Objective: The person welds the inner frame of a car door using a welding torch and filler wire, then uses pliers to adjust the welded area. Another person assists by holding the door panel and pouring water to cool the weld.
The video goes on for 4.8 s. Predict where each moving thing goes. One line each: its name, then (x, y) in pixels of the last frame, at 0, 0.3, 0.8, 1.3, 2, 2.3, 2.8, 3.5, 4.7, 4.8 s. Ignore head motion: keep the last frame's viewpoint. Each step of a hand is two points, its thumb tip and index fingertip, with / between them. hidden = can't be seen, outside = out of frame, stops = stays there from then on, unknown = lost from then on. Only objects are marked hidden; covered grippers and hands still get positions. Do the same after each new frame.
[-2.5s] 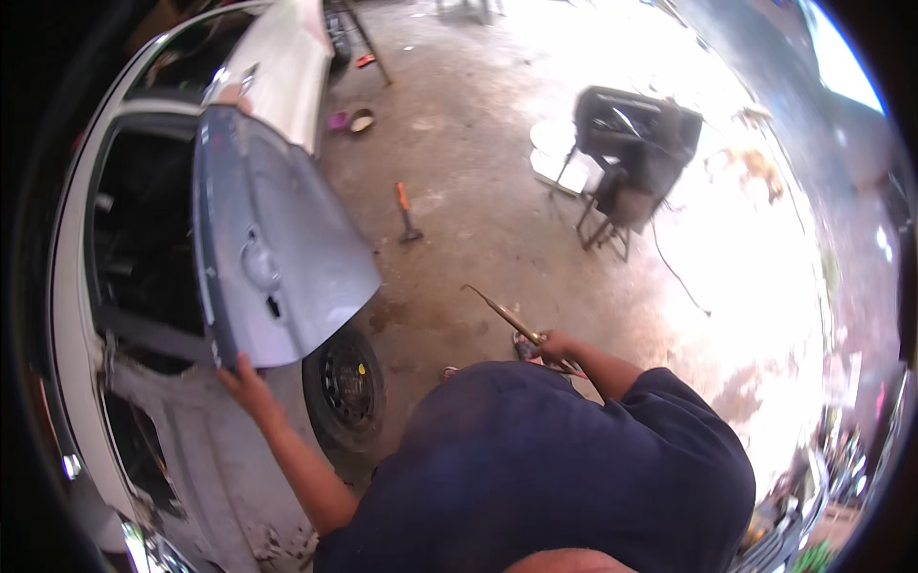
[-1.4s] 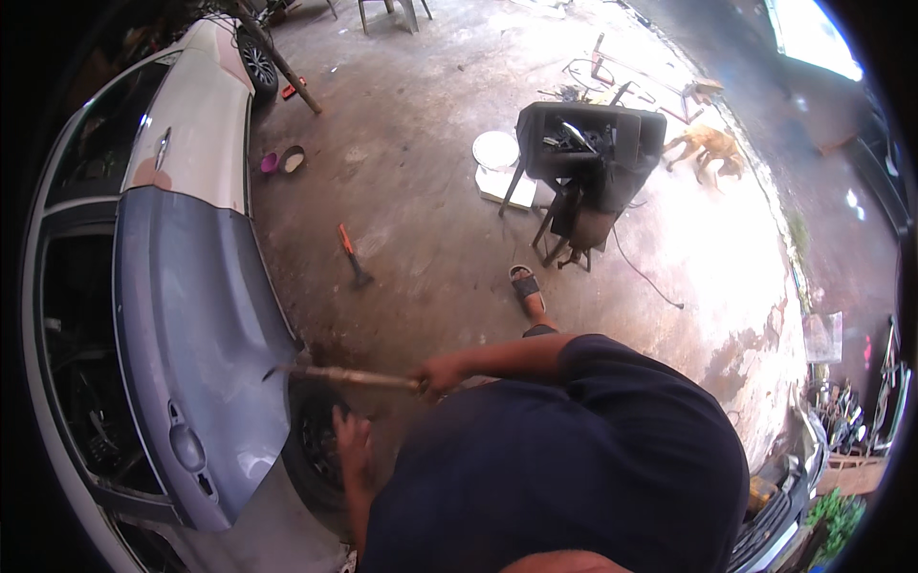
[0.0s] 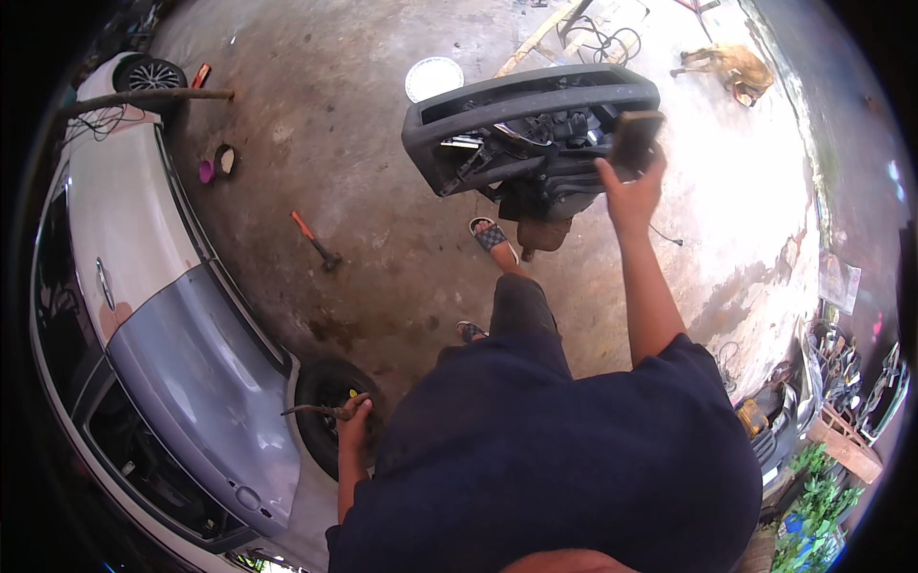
brass welding torch: (328, 411) (333, 415) (362, 422) (401, 422) (454, 419) (453, 432) (483, 458) (505, 417) (383, 476) (386, 506)
black smartphone: (635, 140) (591, 136) (565, 132) (544, 132) hidden hidden hidden hidden hidden hidden
left hand: (369, 403)/(366, 395) (371, 405)/(369, 397) (390, 413)/(388, 406) (418, 414)/(415, 407) (475, 419)/(469, 413) (472, 432)/(466, 425) (502, 457)/(495, 452) (530, 416)/(521, 413) (401, 506)/(391, 497) (398, 521)/(384, 513)
right hand: (599, 161)/(650, 142) (569, 154)/(617, 126) (559, 150)/(603, 120) (572, 141)/(585, 97) (589, 130)/(573, 95) (585, 134)/(576, 95) (553, 156)/(539, 120) (518, 189)/(498, 161) (448, 450)/(433, 442) (433, 485)/(426, 480)

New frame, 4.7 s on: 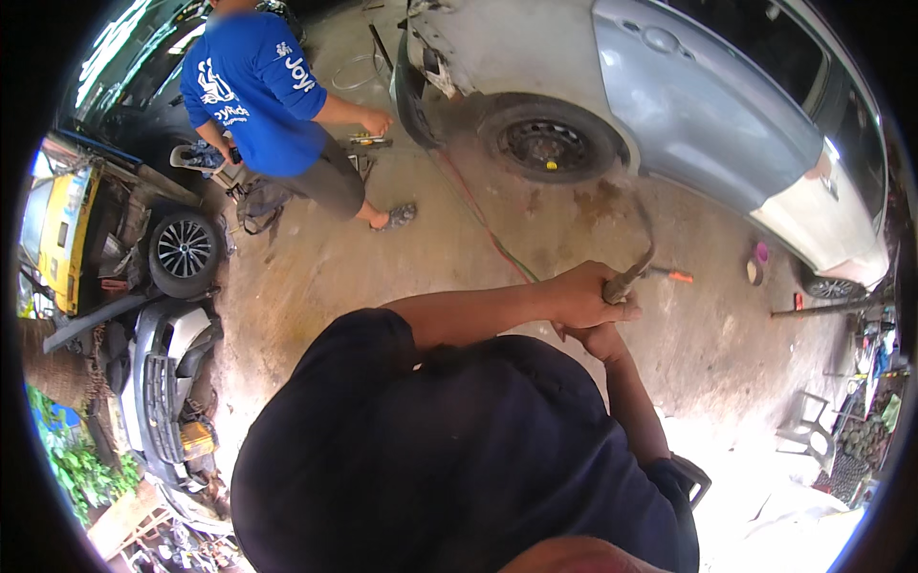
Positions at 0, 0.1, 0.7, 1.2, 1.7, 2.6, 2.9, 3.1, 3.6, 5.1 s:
brass welding torch: (624, 282) (592, 230) (541, 71) outside outside outside outside outside outside outside
clear plastic bottle: hidden hidden hidden hidden outside outside outside outside (458, 25) hidden
left hand: (627, 311)/(628, 295) (598, 257)/(600, 231) (419, 281)/(414, 293) (398, 179)/(392, 196) (331, 145)/(325, 157) outside outside outside (456, 19)/(461, 16) (371, 115)/(369, 120)
right hand: (559, 332)/(561, 309) (549, 290)/(547, 275) (531, 105)/(534, 103) outside outside outside outside outside outside outside

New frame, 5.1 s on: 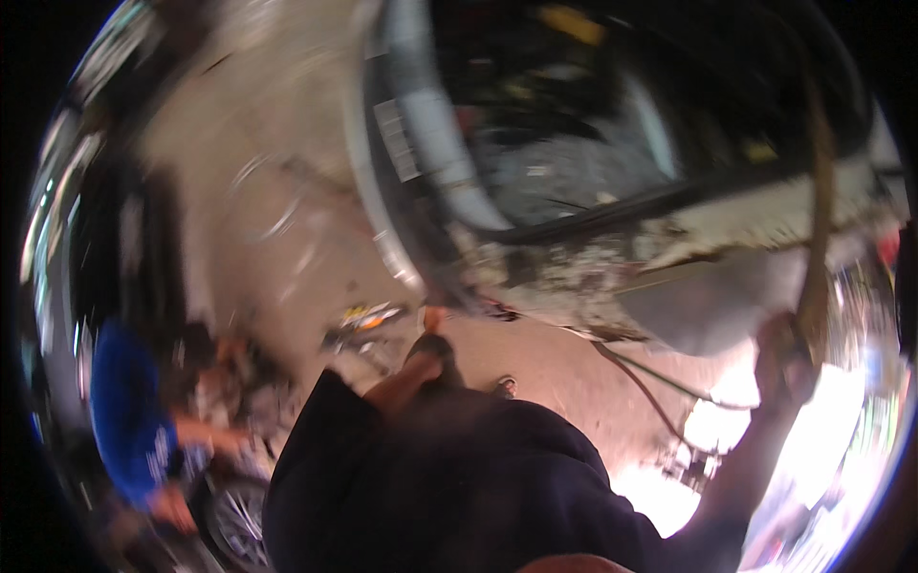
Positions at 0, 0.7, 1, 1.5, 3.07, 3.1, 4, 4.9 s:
brass welding torch: (818, 272) (614, 423) (586, 429) (624, 476) (725, 402) (728, 396) (763, 378) (737, 361)
gray-blue car door: (826, 309) (826, 309) (826, 309) (826, 309) (806, 285) (810, 282) (794, 368) (765, 354)
left hand: (443, 363)/(439, 366) (423, 442)/(418, 437) (414, 475)/(409, 472) (562, 476)/(555, 453) (730, 399)/(723, 409) (733, 396)/(725, 405) (760, 394)/(752, 399) (745, 366)/(740, 363)
right hand: (791, 364)/(802, 293) (618, 462)/(620, 438) (617, 467)/(623, 447) (623, 504)/(632, 481) (816, 309)/(820, 292) (815, 315)/(819, 300) (802, 468)/(803, 457) (746, 406)/(753, 396)

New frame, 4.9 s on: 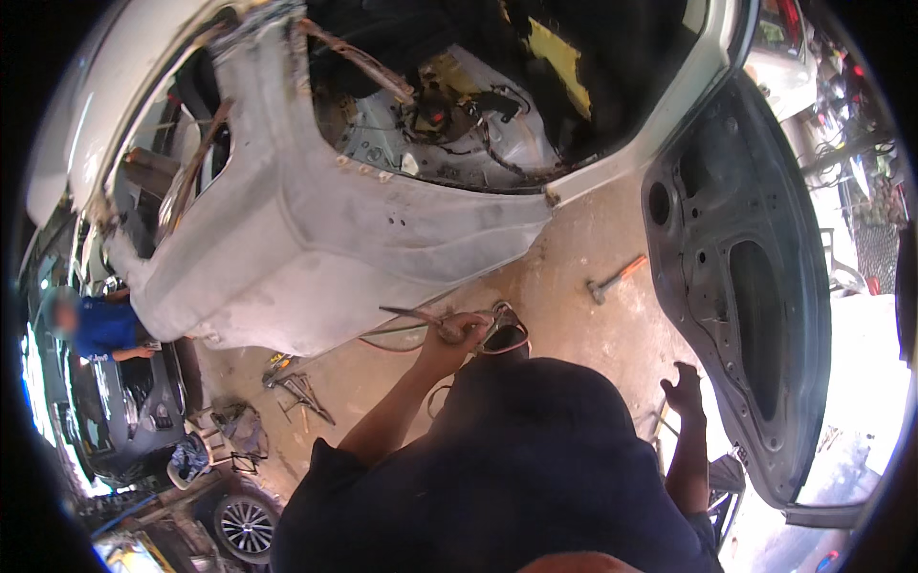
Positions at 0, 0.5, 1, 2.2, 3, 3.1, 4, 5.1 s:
brass welding torch: (443, 328) (385, 375) (429, 434) (402, 420) (418, 345) (439, 330) (591, 312) (587, 296)
left hand: (482, 331)/(482, 328) (442, 346)/(449, 356) (476, 396)/(485, 392) (454, 380)/(462, 382) (455, 350)/(459, 350) (474, 349)/(473, 349) (513, 191)/(510, 189) (514, 177)/(511, 179)
right hand: (663, 383)/(676, 362) (612, 306)/(618, 294) (456, 137)/(454, 127) (566, 251)/(566, 234) (569, 353)/(578, 339) (551, 345)/(563, 326) (566, 357)/(559, 363) (566, 343)/(559, 341)

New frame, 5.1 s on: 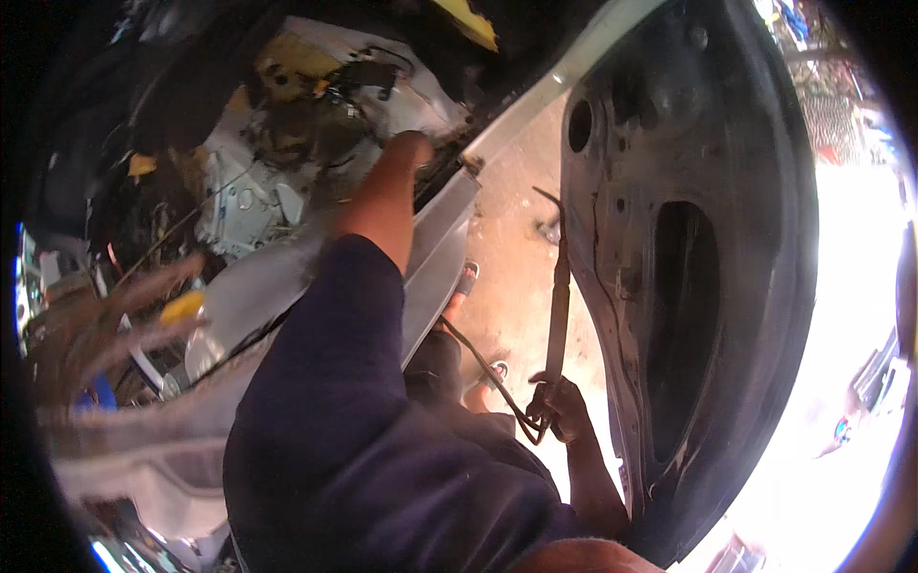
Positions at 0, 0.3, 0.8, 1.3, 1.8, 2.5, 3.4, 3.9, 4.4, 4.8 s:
brass welding torch: (558, 322) (584, 373) (452, 542) (386, 549) (373, 553) (362, 539) outside outside outside outside
coil of silver filler wire: hidden (514, 161) (274, 567) outside outside outside (336, 555) outside outside outside
small gold lighter: hidden hidden (274, 568) outside outside outside (332, 554) outside outside hidden
left hand: (434, 160)/(431, 160) (505, 203)/(505, 196) outside/(260, 555) outside outside outside (356, 558)/(354, 552) outside outside outside
right hand: (544, 393)/(535, 378) (546, 456)/(541, 429) (485, 560)/(477, 553) (434, 563)/(428, 553) (418, 567)/(415, 556) (414, 560)/(406, 546) outside/(381, 571) outside outside outside

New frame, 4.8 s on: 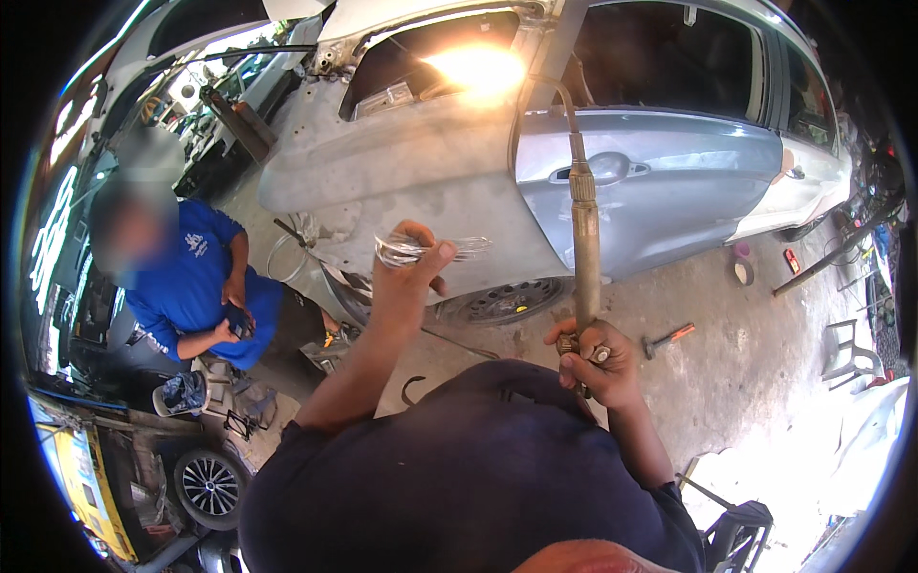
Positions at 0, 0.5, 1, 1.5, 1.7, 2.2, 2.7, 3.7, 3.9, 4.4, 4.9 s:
brass welding torch: (585, 244) (578, 251) (561, 246) (552, 231) (540, 196) (526, 161) (539, 141) (593, 136) (574, 132) (557, 123) (559, 122)
coil of silver filler wire: (427, 251) (422, 220) (440, 204) (458, 234) (435, 184) (415, 127) (435, 118) (460, 97) stops
left hand: (448, 244)/(434, 248) (410, 219)/(401, 212) (394, 180)/(420, 224) (457, 214)/(452, 249) (414, 157)/(431, 181) (410, 109)/(437, 92) (440, 90)/(464, 75) (441, 36)/(456, 36) stops
right hand: (567, 358)/(587, 355) (565, 354)/(584, 349) (555, 352)/(572, 348) (547, 337)/(565, 331) (532, 309)/(552, 307) (501, 258)/(515, 258) (525, 231)/(541, 225) (544, 214)/(558, 210) (530, 216)/(546, 210) (518, 198)/(537, 193) (521, 199)/(539, 197)

